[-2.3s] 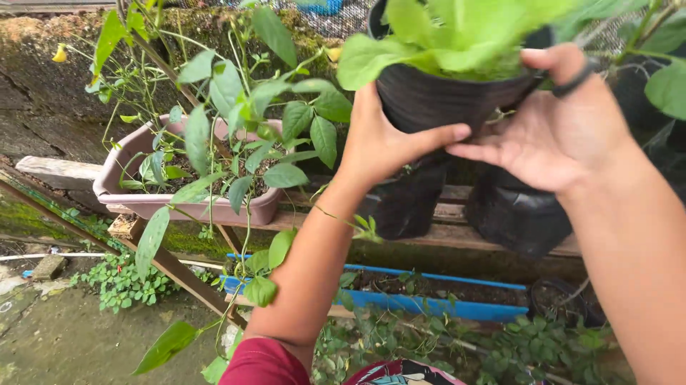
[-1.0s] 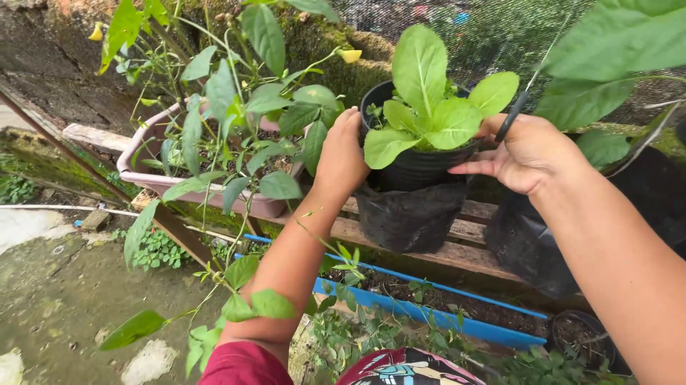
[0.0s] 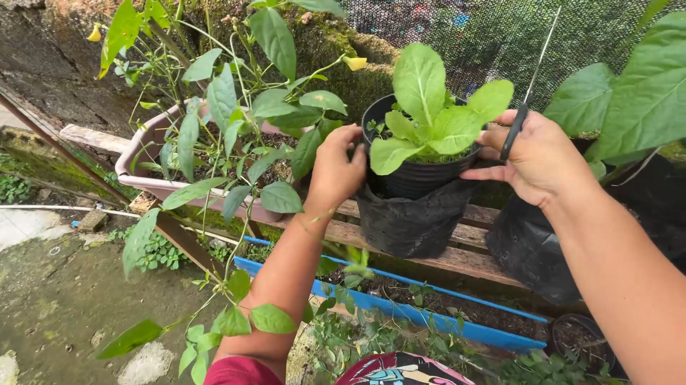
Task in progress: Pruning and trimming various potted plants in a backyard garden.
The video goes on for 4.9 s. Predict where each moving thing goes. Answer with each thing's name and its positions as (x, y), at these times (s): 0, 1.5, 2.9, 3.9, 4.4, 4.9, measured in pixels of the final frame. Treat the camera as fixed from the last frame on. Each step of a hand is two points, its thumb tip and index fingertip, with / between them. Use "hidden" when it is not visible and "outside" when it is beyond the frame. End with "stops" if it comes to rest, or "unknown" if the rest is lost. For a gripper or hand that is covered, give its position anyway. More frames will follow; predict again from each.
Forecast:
black pot with leafy lettuce plant: (422, 141) (436, 140) (408, 160) stops
black-handled scissors: (525, 104) (539, 96) (404, 341) (378, 299) (341, 273) (300, 223)
left hand: (363, 143)/(364, 127) (374, 120)/(390, 123) (406, 345)/(413, 328) (285, 177)/(284, 179) (285, 154)/(283, 150) (286, 163)/(288, 137)
right hand: (483, 135)/(482, 120) (498, 129)/(510, 127) (409, 362)/(411, 342) (391, 326)/(390, 341) (353, 287)/(352, 312) (309, 225)/(311, 253)

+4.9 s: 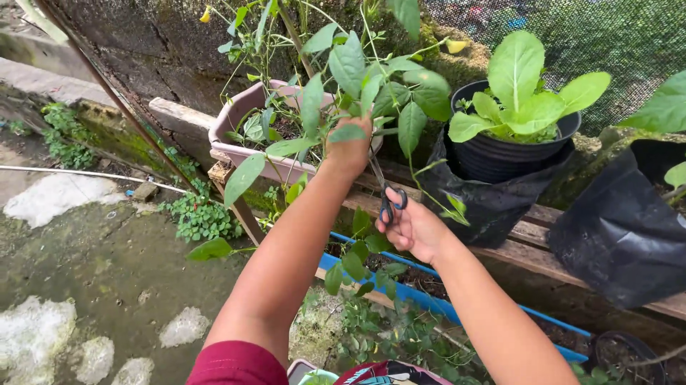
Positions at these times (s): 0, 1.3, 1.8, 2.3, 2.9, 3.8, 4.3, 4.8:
black-handled scissors: (384, 187) (377, 177) (424, 255) (466, 333) (445, 351) (394, 245) (377, 230) (366, 219)
left hand: (361, 135)/(369, 109) (363, 141)/(367, 137) (382, 161)/(383, 160) (334, 368)/(338, 365) (290, 360)/(284, 350) (328, 218)/(322, 208) stops
right hand: (393, 190)/(391, 218) (381, 178)/(381, 203) (441, 276)/(423, 295) (474, 347)/(458, 369) (450, 375)/(445, 384) (417, 283)/(440, 253) (399, 263)/(425, 233) (393, 251)/(418, 223)

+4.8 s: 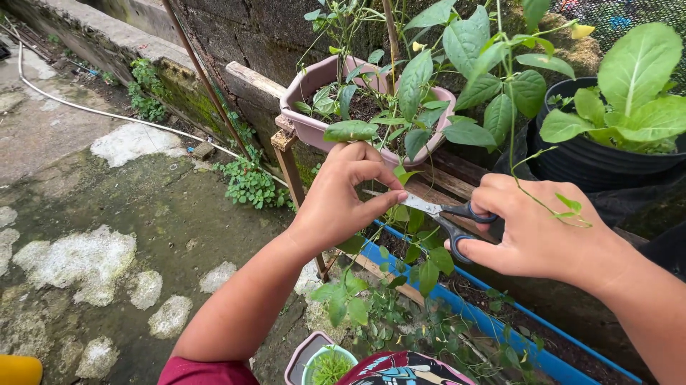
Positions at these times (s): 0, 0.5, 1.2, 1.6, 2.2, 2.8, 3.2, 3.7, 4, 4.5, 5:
black-handled scissors: (435, 211) (442, 218) (494, 291) (451, 267) (459, 271) (442, 275) (434, 278) (439, 296) (436, 301) (453, 338) (421, 311)
left hand: (403, 199)/(393, 191) (401, 198)/(393, 191) (271, 238)/(277, 238) (319, 255)/(320, 254) (337, 289)/(336, 288) (403, 268)/(400, 252) (415, 258)/(410, 252) (412, 260)/(412, 258) (412, 256)/(410, 259) (402, 302)/(400, 279) (383, 265)/(383, 258)
right hand: (459, 249)/(494, 225) (465, 247)/(490, 225) (493, 317)/(511, 328) (449, 282)/(465, 294) (453, 277)/(467, 291) (438, 290)/(454, 294) (428, 286)/(444, 296) (429, 290)/(431, 296) (429, 292)/(426, 297) (451, 350)/(463, 354) (414, 314)/(421, 288)

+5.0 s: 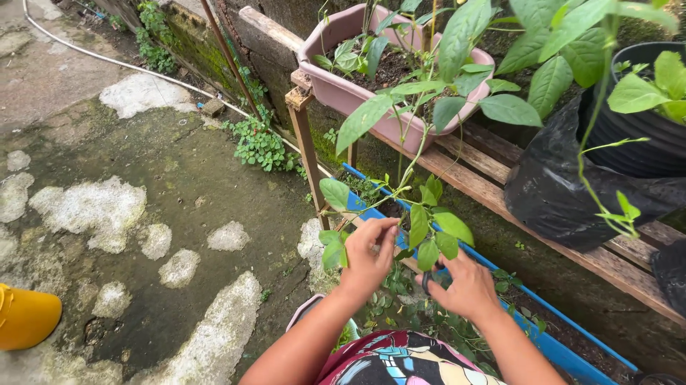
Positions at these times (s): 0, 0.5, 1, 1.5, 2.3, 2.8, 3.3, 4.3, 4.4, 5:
black-handled scissors: (428, 278) (432, 272) (433, 268) (425, 279) (545, 241) (542, 226) (524, 235) (408, 341) (404, 341) (409, 354)
left hand: (395, 228)/(395, 222) (367, 209)/(372, 205) (377, 226)/(380, 226) (361, 208)/(373, 211) (379, 267)/(381, 248) (421, 273)/(428, 277) (402, 281)/(399, 284) (382, 324)/(382, 319) (378, 329)/(379, 323) (379, 343)/(378, 342)
right hand: (421, 280)/(430, 255) (426, 285)/(448, 277) (428, 280)/(448, 281) (405, 292)/(406, 256) (496, 254)/(522, 241) (486, 245)/(497, 230) (477, 253)/(484, 238) (401, 372)/(409, 364) (396, 369)/(405, 362) (400, 380)/(419, 379)

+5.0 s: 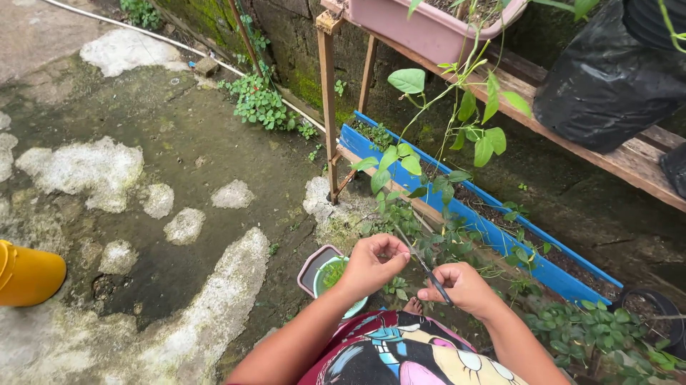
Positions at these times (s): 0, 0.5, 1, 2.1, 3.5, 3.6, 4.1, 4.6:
black-handled scissors: (430, 274) (469, 280) (489, 277) (462, 216) (468, 230) (469, 244) (473, 325) (477, 348)
left hand: (407, 256)/(405, 257) (380, 274)/(364, 238) (408, 251)/(407, 244) (440, 178)/(441, 176) (444, 232)/(440, 234) (432, 267)/(426, 264) (337, 285)/(329, 266) (332, 318)/(335, 312)
right hand: (423, 296)/(439, 295) (454, 292)/(449, 292) (477, 283)/(473, 295) (454, 236)/(464, 248) (461, 246)/(476, 258) (465, 259)/(477, 272) (471, 335)/(483, 351) (465, 356)/(481, 377)

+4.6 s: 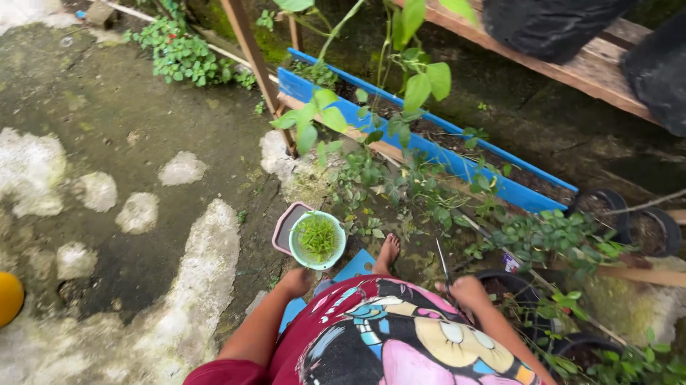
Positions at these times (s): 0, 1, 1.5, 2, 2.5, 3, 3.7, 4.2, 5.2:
black-handled scissors: (446, 276) (509, 265) (507, 197) (501, 161) (482, 168) (495, 177) (487, 199) (482, 214) (480, 229)
left hand: (307, 281)/(309, 275) (297, 291)/(296, 285) (317, 311)/(317, 300) (325, 293)/(321, 288) (417, 212)/(408, 193) (431, 198)/(433, 198) (473, 182)/(470, 182) (455, 183)/(450, 169) (418, 209)/(405, 210)
right hand: (436, 286)/(453, 300) (493, 263)/(501, 266) (487, 198)/(503, 201) (493, 160)/(480, 161) (484, 159)/(465, 170) (499, 166)/(481, 179) (465, 193)/(433, 198) (482, 198)/(448, 205) (486, 222)/(466, 226)

